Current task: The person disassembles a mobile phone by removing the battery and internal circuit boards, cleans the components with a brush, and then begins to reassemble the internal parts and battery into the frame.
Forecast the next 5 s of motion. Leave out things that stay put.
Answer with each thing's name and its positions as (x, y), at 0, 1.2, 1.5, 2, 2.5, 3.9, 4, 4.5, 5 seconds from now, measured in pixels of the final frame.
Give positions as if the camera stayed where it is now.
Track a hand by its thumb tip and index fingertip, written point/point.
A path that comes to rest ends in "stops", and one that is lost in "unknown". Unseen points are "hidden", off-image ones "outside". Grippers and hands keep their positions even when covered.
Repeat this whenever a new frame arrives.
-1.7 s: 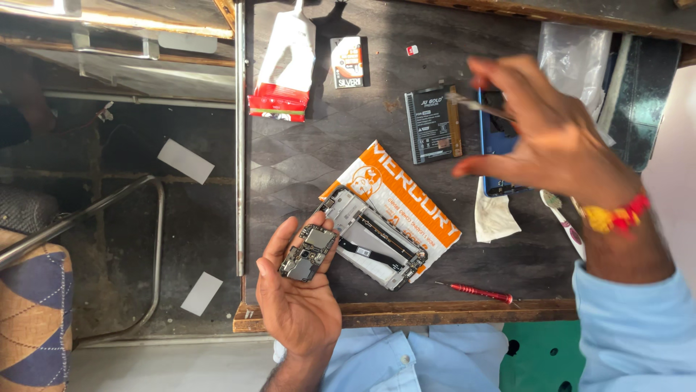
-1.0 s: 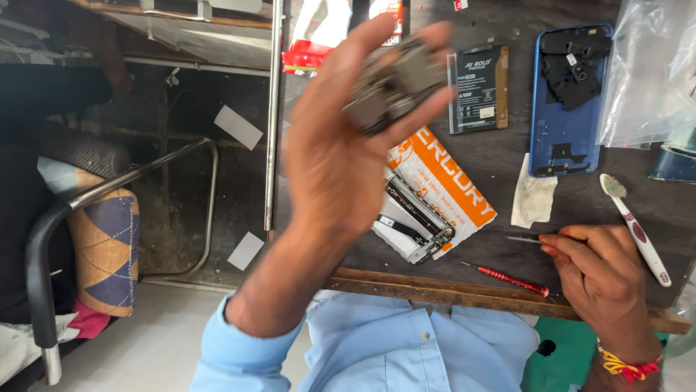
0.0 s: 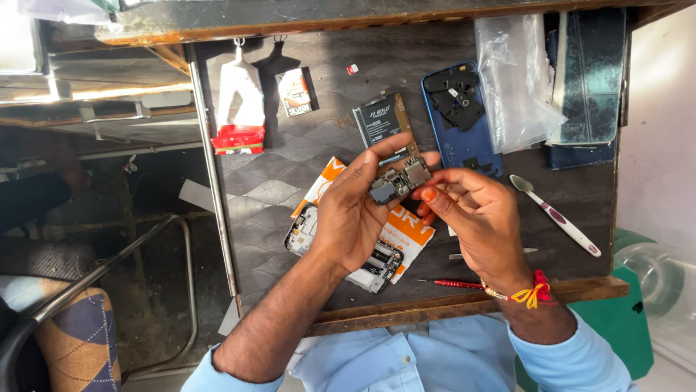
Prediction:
phone circuit board: (399, 181) (402, 215) (381, 196) (374, 189) (381, 186) (376, 182) (375, 181) (383, 180) (383, 187)
white and purple toothbrush: (555, 215) (555, 215) (553, 212) (570, 231) (441, 224) (435, 233) (426, 238) (415, 243) (428, 222)
left hand: (367, 152)/(406, 138) (353, 162)/(424, 185) (312, 153)/(402, 162) (295, 153)/(391, 153) (305, 149)/(402, 159) (308, 147)/(392, 156) (308, 144)/(393, 155) (316, 143)/(402, 153) (316, 144)/(419, 153)
right hand: (433, 195)/(428, 183) (462, 228)/(447, 217) (554, 221)/(575, 205) (574, 240)/(571, 226) (447, 242)/(444, 209) (444, 254)/(430, 220) (430, 261)/(418, 231) (423, 268)/(407, 237) (437, 248)/(422, 213)

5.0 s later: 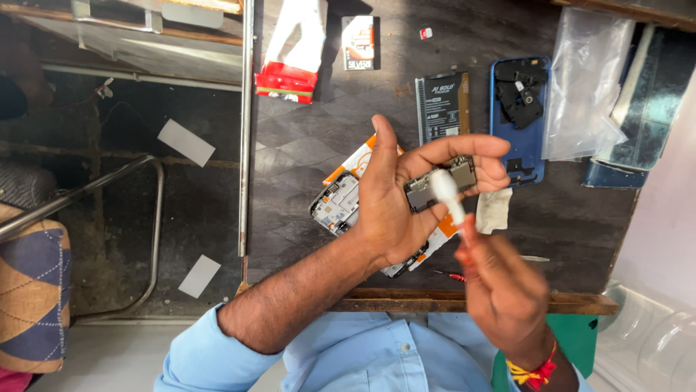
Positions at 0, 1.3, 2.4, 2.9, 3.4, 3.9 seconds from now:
phone circuit board: (440, 183) (441, 187) (433, 188) (432, 181) (445, 198) (479, 200)
white and purple toothbrush: (463, 226) (482, 238) (476, 252) (457, 250) (576, 224) (597, 195)
left hand: (372, 116)/(491, 155) (378, 117)/(498, 154) (370, 118)/(488, 147) (365, 115)/(481, 137) (384, 122)/(491, 152) (446, 153)/(488, 157)
right hand: (468, 255)/(468, 218) (480, 257)/(486, 224) (477, 272)/(477, 237) (455, 272)/(457, 235) (506, 251)/(511, 236) (503, 214)/(516, 204)

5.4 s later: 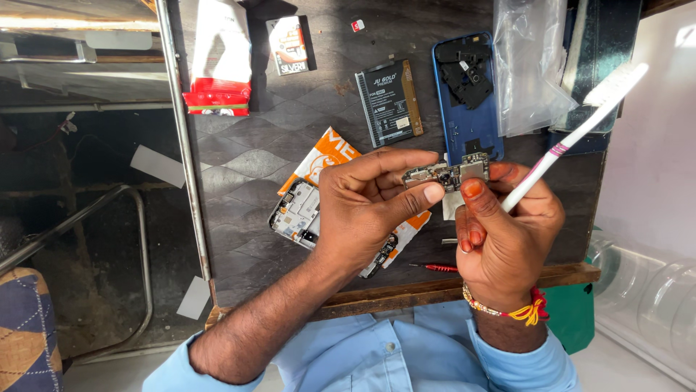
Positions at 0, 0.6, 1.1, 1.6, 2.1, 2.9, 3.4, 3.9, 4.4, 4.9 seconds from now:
phone circuit board: (446, 174) (389, 186) (384, 188) (387, 188) (383, 196) (381, 185) (381, 185) (383, 194) stops
white and purple toothbrush: (560, 150) (398, 273) (443, 223) (419, 236) (445, 214) (427, 224) (414, 242) (449, 208) (451, 211) (440, 221)
left hand: (434, 193)/(432, 157) (323, 141)/(421, 110) (290, 132)/(436, 141) (294, 132)/(440, 142) (298, 133)/(439, 147) (293, 128)/(433, 131) (290, 128)/(430, 128) (296, 131)/(435, 142) (307, 132)/(442, 147) (308, 132)/(442, 148)
right hand: (477, 184)/(489, 172) (390, 239)/(395, 222) (450, 249)/(451, 214) (431, 261)/(420, 236) (456, 239)/(446, 212) (435, 244)/(429, 214) (422, 265)/(414, 236) (454, 231)/(454, 198) (462, 231)/(453, 199) (458, 241)/(448, 223)

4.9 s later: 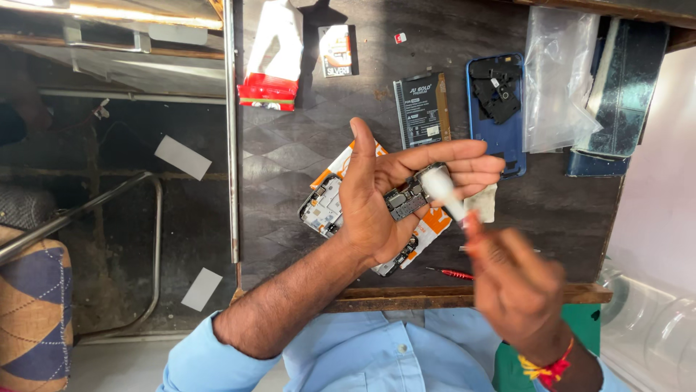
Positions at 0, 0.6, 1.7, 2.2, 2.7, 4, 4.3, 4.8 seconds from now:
phone circuit board: (419, 193) (419, 189) (412, 180) (410, 181) (412, 179) (411, 187) (435, 181) (538, 199)
white and purple toothbrush: (464, 221) (462, 221) (463, 215) (458, 215) (458, 210) (560, 204) stops
left hand: (350, 124)/(475, 150) (351, 125)/(475, 148) (348, 125)/(465, 138) (348, 125)/(463, 138) (347, 124)/(465, 136) (355, 128)/(448, 141) (380, 133)/(454, 131) (467, 219)/(480, 210)
right hand: (479, 243)/(473, 223) (471, 244)/(466, 211) (485, 244)/(474, 206) (482, 241)/(465, 207) (483, 236)/(467, 204) (454, 268)/(473, 235) (439, 208)/(459, 183) (556, 213)/(560, 213)

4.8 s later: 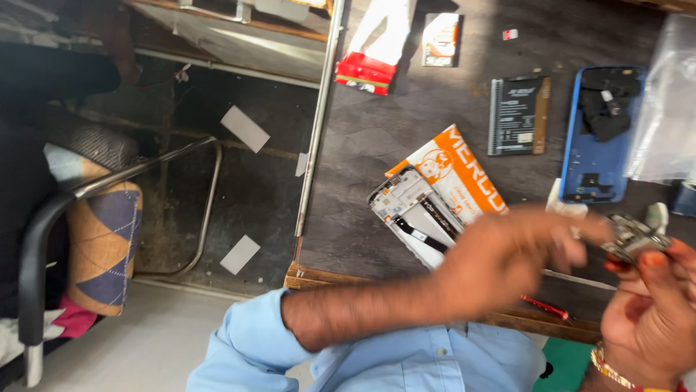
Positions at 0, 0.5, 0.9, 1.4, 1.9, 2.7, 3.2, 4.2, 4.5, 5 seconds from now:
phone circuit board: (634, 237) (624, 239) (611, 252) (595, 259) (584, 262) (626, 269) outside hidden hidden hidden
phone frame with flex cables: (424, 220) (424, 220) (430, 225) (433, 225) (457, 222) (462, 216) (452, 216) (463, 217) (458, 215) (457, 213)
orange and white Mercury packet: (448, 191) (448, 191) (459, 197) (467, 199) (478, 201) (489, 203) (483, 202) (471, 198) stops
left hand: (568, 250)/(580, 242) (462, 355)/(451, 338) (385, 227)/(440, 174) (391, 231)/(446, 164) (417, 224)/(490, 160) (445, 235)/(507, 146) (460, 232)/(458, 219) (450, 220)/(443, 201) (450, 217)/(448, 209) (458, 235)/(458, 227)
right hand: (655, 258)/(660, 259) (653, 280)/(647, 280) (634, 279)/(639, 276) (617, 276)/(622, 273) (607, 278)/(608, 272) (653, 282)/(659, 272) outside (661, 250)/(690, 237) (506, 234)/(517, 213) (483, 222)/(499, 210)

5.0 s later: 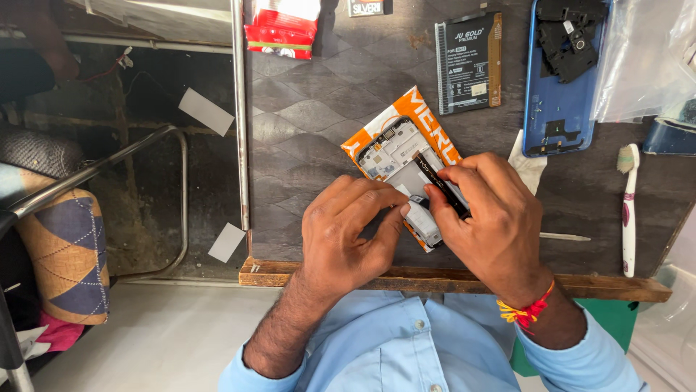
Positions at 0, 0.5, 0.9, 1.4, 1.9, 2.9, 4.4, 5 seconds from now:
white and purple toothbrush: (629, 209) (629, 209) (629, 209) (600, 195) (623, 199) stops
small white cloth: (526, 167) (526, 167) (526, 167) (526, 167) (520, 177) (404, 173) (569, 221) (556, 201)
left hand: (401, 207)/(398, 200) (421, 242)/(427, 235) (453, 272)/(463, 272) (451, 275)/(454, 271) (468, 286)/(468, 279) (471, 293)/(477, 277) (476, 295)/(487, 292) (479, 296)/(481, 293)
right hand: (433, 188)/(446, 174) (448, 221)/(469, 213) (470, 247)/(481, 246) (590, 198)/(597, 189) (520, 196)/(526, 186) (438, 195)/(406, 172) (588, 226)/(596, 209) (562, 228)/(589, 178)

